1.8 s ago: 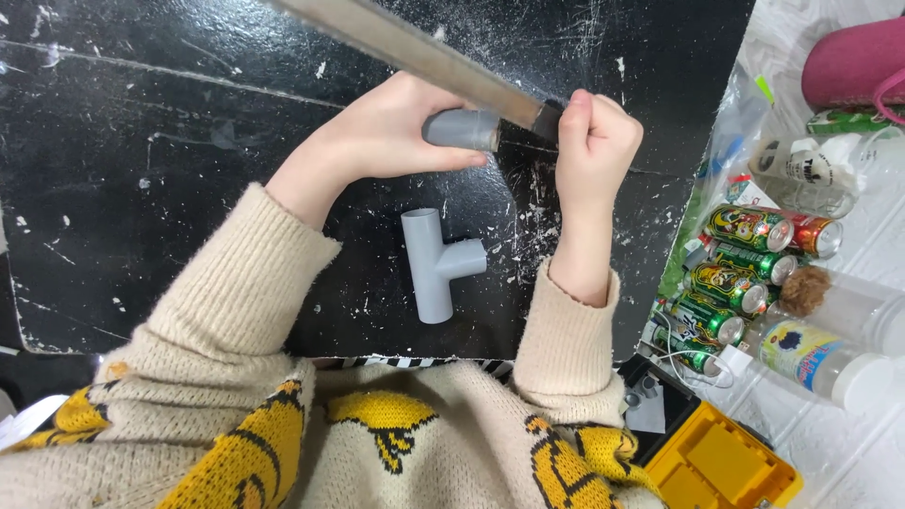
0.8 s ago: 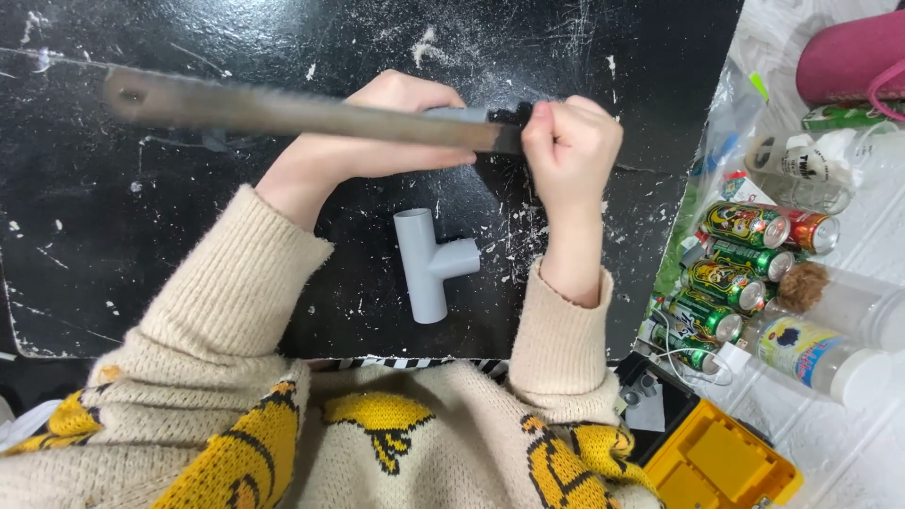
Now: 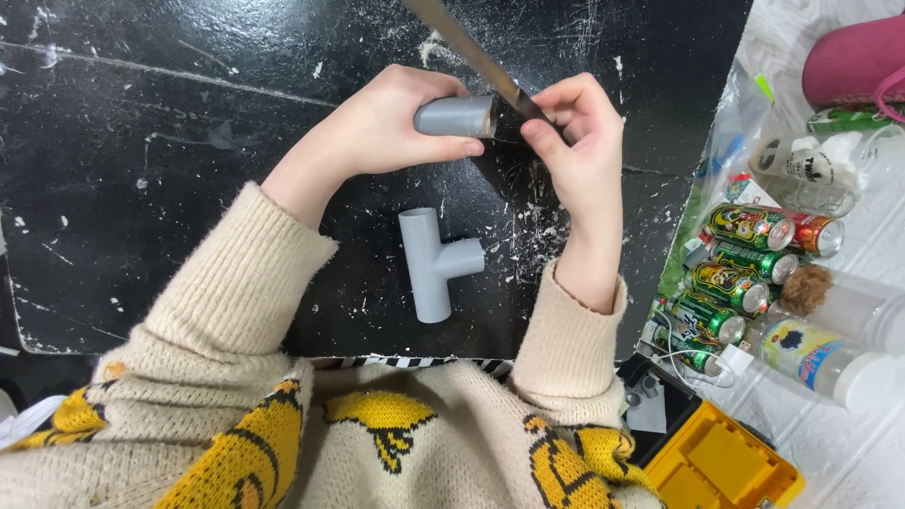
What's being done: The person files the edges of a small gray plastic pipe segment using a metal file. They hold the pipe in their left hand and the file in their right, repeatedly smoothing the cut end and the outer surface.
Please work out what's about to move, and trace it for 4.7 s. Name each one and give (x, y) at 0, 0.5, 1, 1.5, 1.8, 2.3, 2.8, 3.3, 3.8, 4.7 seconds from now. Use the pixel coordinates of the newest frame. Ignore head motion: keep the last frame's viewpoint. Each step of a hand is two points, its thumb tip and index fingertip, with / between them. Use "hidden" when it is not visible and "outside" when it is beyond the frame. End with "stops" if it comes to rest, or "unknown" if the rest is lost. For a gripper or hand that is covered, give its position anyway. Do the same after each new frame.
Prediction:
metal file with black handle: (474, 57) (465, 63) (364, 107) (351, 123) (384, 69) (351, 77) (379, 73) (387, 90) (422, 75) (533, 49)
left hand: (479, 152)/(452, 133) (480, 153)/(479, 126) (483, 157)/(468, 141) (478, 160)/(464, 141) (480, 160)/(474, 127) (481, 154)/(480, 140) (482, 148)/(486, 116) (480, 148)/(476, 133) (477, 149)/(480, 108) (482, 153)/(463, 132)
right hand: (524, 121)/(537, 103) (528, 115)/(518, 136) (545, 90)/(560, 149) (545, 92)/(553, 154) (561, 87)/(556, 148) (542, 88)/(555, 152) (564, 86)/(564, 147) (569, 88)/(561, 147) (593, 84)/(597, 149) (606, 73)/(596, 142)

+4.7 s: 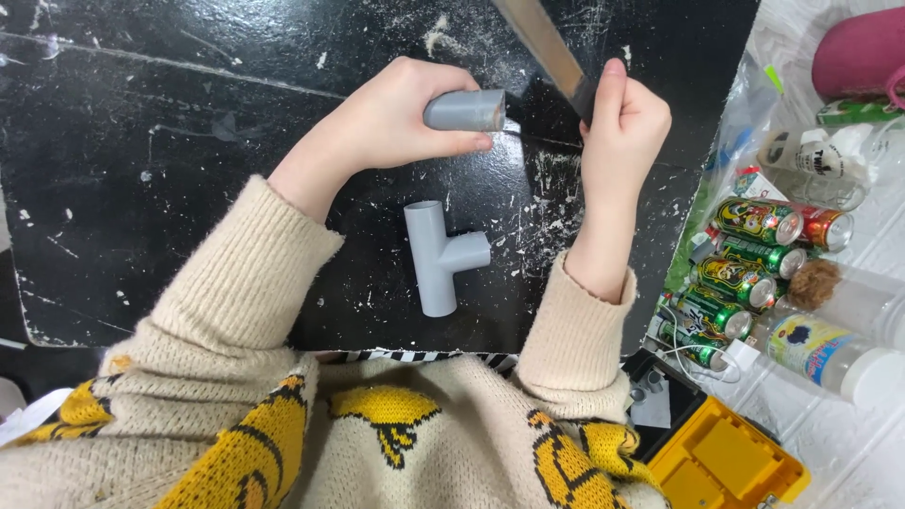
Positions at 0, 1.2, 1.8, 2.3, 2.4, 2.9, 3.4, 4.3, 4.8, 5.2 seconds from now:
metal file with black handle: (542, 40) (435, 46) (415, 54) (457, 43) (488, 37) (473, 42) (468, 42) (477, 40) (472, 42) (458, 44)
short straight gray pipe segment: (461, 112) (478, 58) (478, 61) (465, 94) (472, 93) (466, 95) stops
left hand: (489, 146)/(470, 125) (485, 90)/(501, 81) (480, 105)/(479, 77) (488, 119)/(483, 91) (492, 124)/(488, 81) (489, 121)/(477, 91) (485, 119)/(474, 90) (488, 120)/(480, 92) stops
right hand: (616, 63)/(605, 135) (500, 115)/(512, 122) (491, 122)/(509, 122) (526, 98)/(534, 149) (537, 93)/(533, 142) (535, 98)/(537, 151) (531, 93)/(535, 150) (533, 95)/(526, 152) stops

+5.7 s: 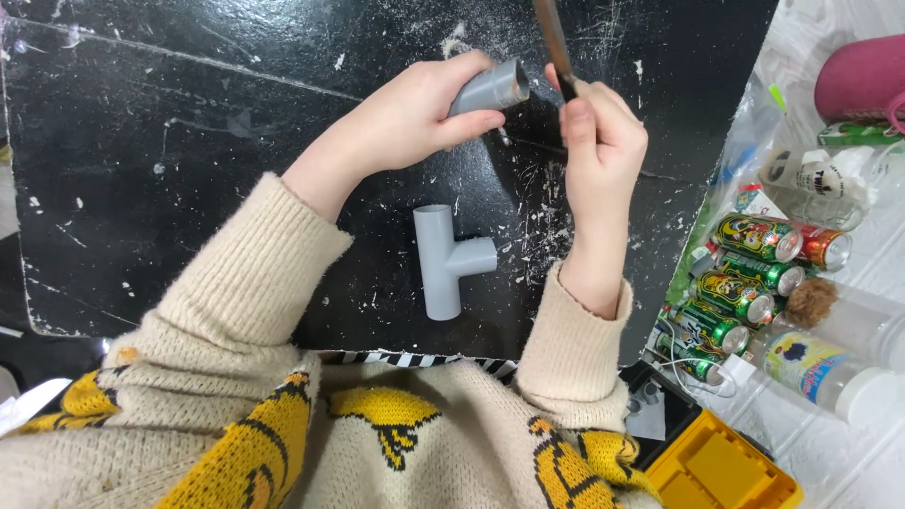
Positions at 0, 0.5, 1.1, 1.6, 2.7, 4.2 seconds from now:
metal file with black handle: (556, 42) (457, 54) (485, 50) (464, 48) (579, 41) (488, 39)
left hand: (502, 121)/(492, 95) (497, 115)/(511, 99) (498, 120)/(494, 93) (498, 119)/(504, 101) (501, 118)/(494, 93) (497, 110)/(501, 83)
right hand: (578, 102)/(548, 69) (511, 125)/(527, 130) (524, 123)/(528, 94) (511, 126)/(516, 102) (585, 100)/(579, 88) (525, 119)/(530, 107)

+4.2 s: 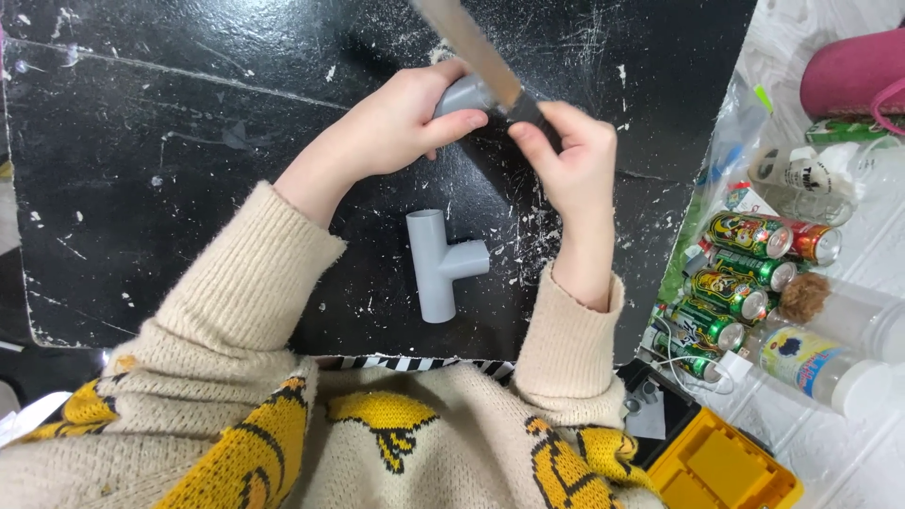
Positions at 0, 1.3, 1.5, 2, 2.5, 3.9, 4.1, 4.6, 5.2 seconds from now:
metal file with black handle: (474, 49) (511, 36) (518, 34) (516, 23) (633, 15) outside outside outside outside
short straight gray pipe segment: (462, 96) (474, 92) (475, 95) (473, 106) (472, 102) outside outside (463, 46) (481, 63)
left hand: (484, 118)/(488, 91) (491, 123)/(493, 85) (490, 124)/(494, 89) (489, 137)/(493, 102) (490, 133)/(495, 97) (453, 23)/outside (466, 6)/outside (489, 72)/(481, 21) (490, 87)/(501, 32)
right hand: (511, 125)/(517, 113) (541, 116)/(535, 141) (543, 113)/(541, 140) (544, 109)/(552, 134) (622, 85)/(618, 120) (618, 59)/(612, 59) (601, 82)/(586, 95) (515, 88)/(525, 113) (518, 97)/(510, 122)

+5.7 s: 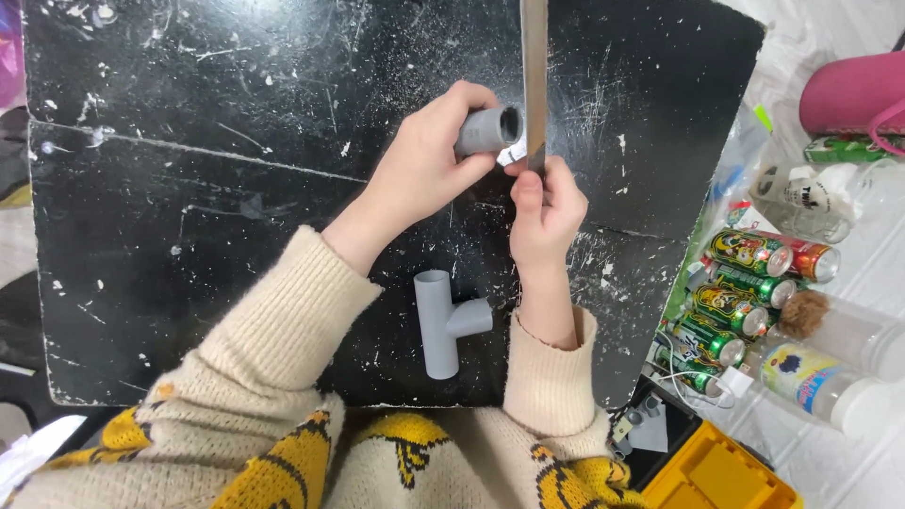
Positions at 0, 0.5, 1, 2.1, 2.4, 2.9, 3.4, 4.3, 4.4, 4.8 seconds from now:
metal file with black handle: (534, 73) (482, 75) (500, 70) (494, 75) (484, 77) (578, 84) (517, 81) (590, 83) (562, 82) (521, 84)
short straight gray pipe segment: (485, 130) (469, 128) (482, 136) (473, 128) (467, 126) (489, 137) (484, 137) (489, 129) (490, 129) (493, 146)
left hand: (485, 152)/(493, 116) (483, 150)/(480, 111) (487, 163)/(479, 116) (485, 154)/(482, 110) (479, 150)/(481, 108) (492, 162)/(490, 130) (486, 162)/(482, 131) (487, 156)/(483, 125) (487, 157)/(483, 126) (497, 171)/(488, 132)
right hand: (532, 178)/(511, 175) (500, 178)/(515, 194) (505, 174)/(498, 184) (512, 167)/(498, 209) (507, 170)/(497, 211) (582, 173)/(522, 198) (527, 166)/(511, 198) (556, 169)/(531, 179) (540, 171)/(519, 188) (517, 175)/(508, 195)

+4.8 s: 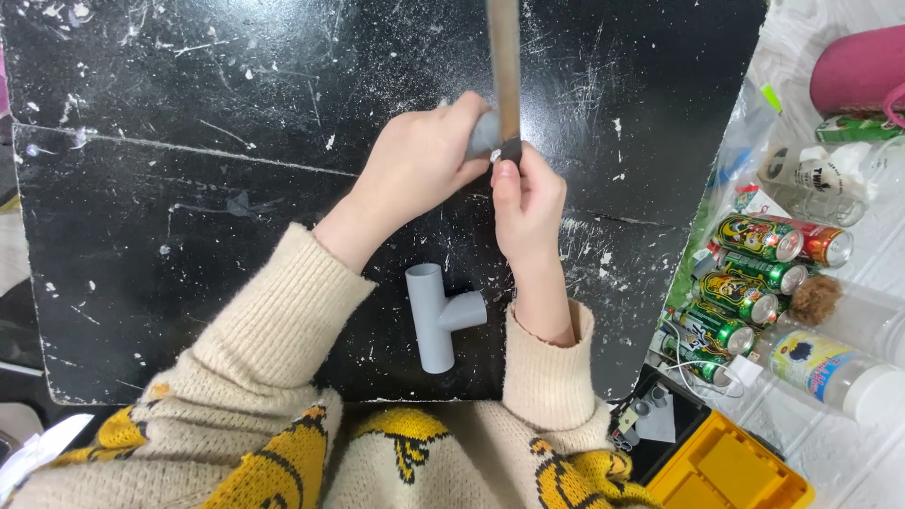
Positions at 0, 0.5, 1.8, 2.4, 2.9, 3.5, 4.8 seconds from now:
metal file with black handle: (506, 68) (550, 66) (518, 76) (482, 117) (575, 11) outside (505, 3)
short straight gray pipe segment: (482, 134) (478, 124) (479, 132) (433, 69) (361, 44) (463, 102) (472, 105)
left hand: (487, 160)/(477, 120) (482, 149)/(474, 123) (490, 160)/(477, 137) (465, 84)/(462, 73) (390, 41)/(395, 43) (480, 133)/(475, 90) (473, 127)/(469, 94)
right hand: (505, 162)/(498, 184) (535, 161)/(513, 192) (518, 173)/(509, 201) (507, 191)/(516, 182) (533, 151)/(530, 173) (503, 148)/(502, 153) (493, 151)/(487, 160)

